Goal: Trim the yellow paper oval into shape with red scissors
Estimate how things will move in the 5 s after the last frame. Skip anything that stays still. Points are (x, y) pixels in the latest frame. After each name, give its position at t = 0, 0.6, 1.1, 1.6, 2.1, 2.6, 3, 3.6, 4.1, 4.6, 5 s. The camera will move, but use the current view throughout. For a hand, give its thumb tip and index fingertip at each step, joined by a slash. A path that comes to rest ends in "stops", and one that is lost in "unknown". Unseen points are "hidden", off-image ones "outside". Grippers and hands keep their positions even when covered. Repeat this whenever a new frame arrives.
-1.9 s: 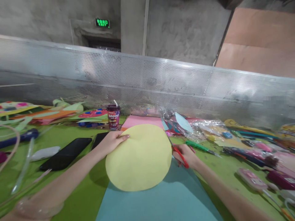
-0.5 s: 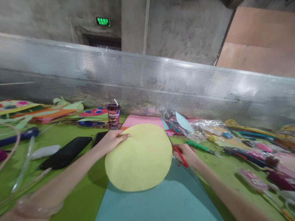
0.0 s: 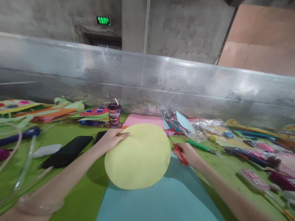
yellow paper oval: (138, 156) (140, 160) (139, 160) (139, 163) (139, 164) (138, 164) (138, 167) (137, 168) (137, 172) stops
left hand: (130, 134)/(131, 138) (131, 136)/(132, 140) (131, 136)/(132, 140) (132, 137)/(132, 141) (132, 138)/(133, 141) (131, 138)/(132, 141) (133, 140)/(132, 144) (133, 140)/(133, 144) (134, 142)/(133, 146) stops
right hand: (174, 151)/(178, 155) (174, 153)/(174, 156) (174, 152)/(176, 157) (175, 153)/(176, 157) (174, 154)/(178, 158) (175, 153)/(178, 158) (174, 155)/(176, 159) (175, 155)/(179, 159) (175, 156)/(179, 159) (176, 157)/(178, 160) (176, 154)/(180, 159)

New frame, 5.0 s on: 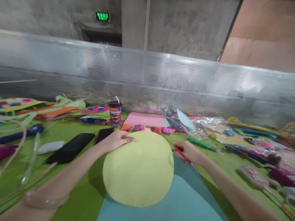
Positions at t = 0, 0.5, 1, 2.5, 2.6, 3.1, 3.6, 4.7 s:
yellow paper oval: (139, 169) (138, 173) (138, 174) (139, 173) (139, 173) (138, 174) (137, 174) (137, 180)
right hand: (176, 151)/(181, 155) (177, 155)/(180, 157) (177, 155)/(180, 157) (176, 155)/(178, 158) (176, 156)/(177, 159) (177, 155)/(179, 158) (178, 154)/(181, 157) (177, 157)/(180, 159)

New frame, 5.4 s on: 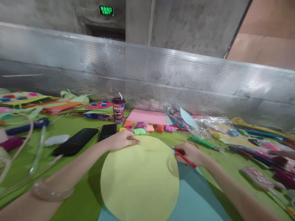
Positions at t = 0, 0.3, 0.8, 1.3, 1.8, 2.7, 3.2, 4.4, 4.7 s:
yellow paper oval: (140, 179) (139, 180) (140, 180) (140, 183) (140, 183) (140, 187) stops

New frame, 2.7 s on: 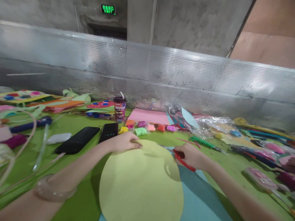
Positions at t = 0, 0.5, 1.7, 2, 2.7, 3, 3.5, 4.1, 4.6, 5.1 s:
yellow paper oval: (142, 186) (142, 187) (142, 187) (142, 187) (142, 188) (142, 188) (142, 188) (146, 185) (152, 137) (152, 135)
red-handled scissors: (179, 158) (178, 158) (178, 158) (178, 158) (178, 158) (177, 158) (177, 158) (175, 149) (191, 138) (187, 144)
left hand: (143, 147)/(133, 148) (143, 147)/(134, 149) (143, 147)/(134, 149) (143, 147)/(134, 149) (143, 147)/(135, 150) (143, 148)/(135, 151) (143, 148)/(136, 151) (146, 144)/(148, 138) (138, 125)/(138, 127) (137, 123)/(137, 123)
right hand: (177, 158)/(182, 160) (177, 157)/(183, 159) (177, 156)/(183, 159) (177, 156)/(183, 158) (177, 155)/(182, 159) (176, 156)/(181, 160) (176, 155)/(181, 160) (168, 151)/(172, 153) (184, 136)/(187, 143) (182, 146)/(182, 149)

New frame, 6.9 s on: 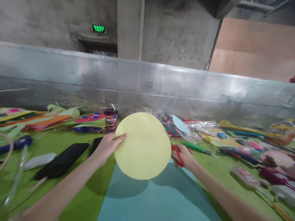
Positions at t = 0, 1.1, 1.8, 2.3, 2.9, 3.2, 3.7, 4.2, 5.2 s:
yellow paper oval: (142, 146) (150, 157) (144, 149) (144, 148) (144, 150) (144, 156) (145, 164) (144, 161) (144, 161)
red-handled scissors: (176, 152) (181, 141) (181, 144) (180, 147) (182, 146) (181, 148) stops
left hand: (128, 135)/(128, 137) (135, 143)/(138, 143) (129, 136)/(130, 138) (128, 136)/(129, 136) (129, 135)/(130, 136) (130, 137)/(132, 137) (133, 140)/(135, 140) (132, 139)/(133, 139) (131, 139)/(132, 141)
right hand: (170, 152)/(173, 157) (171, 140)/(172, 141) (175, 143)/(179, 147) (175, 147)/(177, 151) (175, 145)/(178, 148) (176, 147)/(175, 150) (178, 152)/(177, 154) (177, 152)/(180, 155) (178, 153)/(181, 156)

